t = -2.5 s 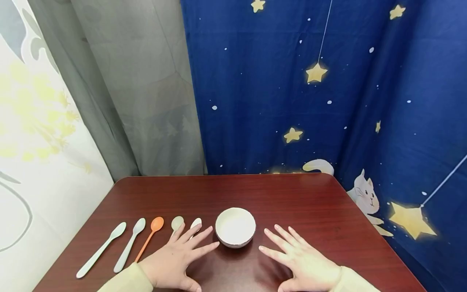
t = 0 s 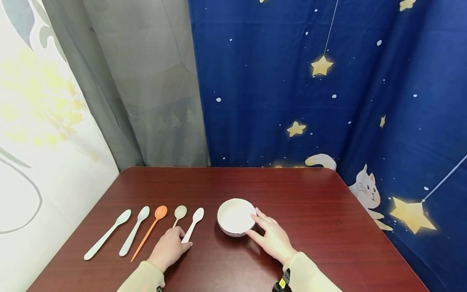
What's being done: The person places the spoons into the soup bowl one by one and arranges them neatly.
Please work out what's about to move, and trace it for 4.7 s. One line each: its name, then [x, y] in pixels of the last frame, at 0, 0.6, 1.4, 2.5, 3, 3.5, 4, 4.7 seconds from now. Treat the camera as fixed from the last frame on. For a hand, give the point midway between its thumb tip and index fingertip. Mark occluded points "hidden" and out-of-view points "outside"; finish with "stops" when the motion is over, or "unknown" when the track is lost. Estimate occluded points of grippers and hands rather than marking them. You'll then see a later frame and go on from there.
short white spoon: [192, 227] [196, 224] [197, 223] [196, 219] [195, 214] [193, 214] [201, 202] [230, 193]
left hand: [183, 243] [185, 237] [187, 234] [183, 223] [180, 215] [172, 204] [186, 186] [223, 176]

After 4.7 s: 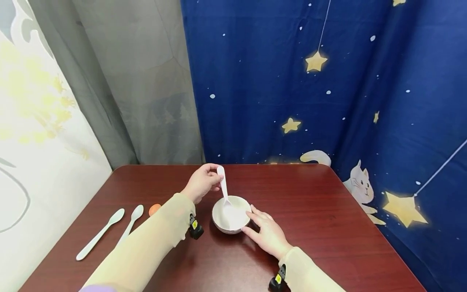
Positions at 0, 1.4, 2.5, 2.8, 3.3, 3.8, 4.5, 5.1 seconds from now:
short white spoon: [225, 191] [231, 203] stops
left hand: [217, 173] [228, 186] [208, 184] [197, 190] [176, 198] [167, 206] [162, 212] [156, 222]

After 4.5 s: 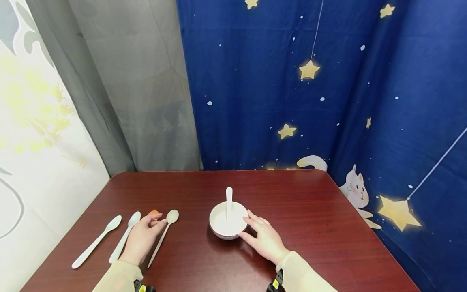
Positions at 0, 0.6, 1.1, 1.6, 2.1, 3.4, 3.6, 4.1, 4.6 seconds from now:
long thin beige spoon: [163, 237] [163, 237] [163, 237] [162, 240] [165, 238] [173, 237] [173, 237] [165, 235] [161, 234]
left hand: [159, 218] [153, 228] [153, 234] [159, 236] [163, 235] [166, 241] [166, 240] [162, 231] [158, 229]

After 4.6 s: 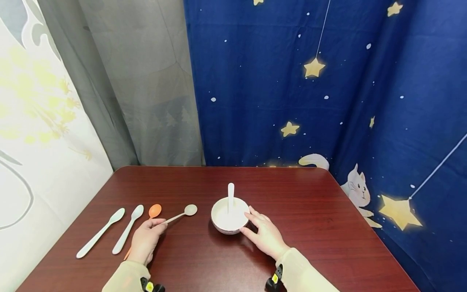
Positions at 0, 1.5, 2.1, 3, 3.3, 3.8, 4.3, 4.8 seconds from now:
long thin beige spoon: [169, 221] [170, 211] [178, 198] [205, 196] [212, 199] [220, 203] [224, 203] [226, 203]
left hand: [160, 222] [153, 209] [159, 194] [190, 185] [199, 186] [210, 189] [217, 188] [221, 188]

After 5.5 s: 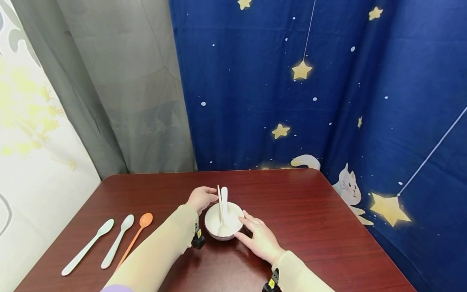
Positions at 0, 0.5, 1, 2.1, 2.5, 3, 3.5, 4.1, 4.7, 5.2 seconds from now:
long orange spoon: [134, 240] [134, 240] [134, 240] [134, 240] [134, 240] [134, 240] [135, 241] [139, 239] [144, 238] [144, 236]
left hand: [214, 196] [205, 195] [185, 205] [132, 244] [126, 247] [123, 250] [123, 257] [131, 247] [132, 248] [132, 241]

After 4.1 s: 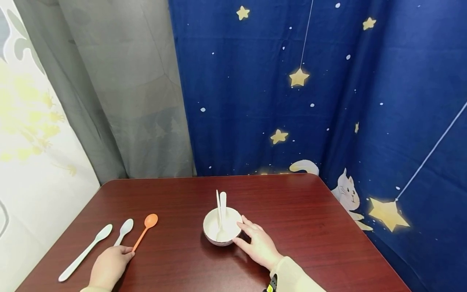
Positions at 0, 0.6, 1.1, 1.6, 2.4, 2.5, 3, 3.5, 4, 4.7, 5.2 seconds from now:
long orange spoon: [137, 243] [142, 242] [142, 239] [140, 235] [138, 229] [138, 229] [143, 229] [155, 221] [172, 211] [193, 203] [207, 206]
left hand: [129, 253] [130, 253] [130, 246] [127, 241] [120, 229] [119, 229] [121, 223] [136, 211] [156, 199] [179, 188] [193, 189]

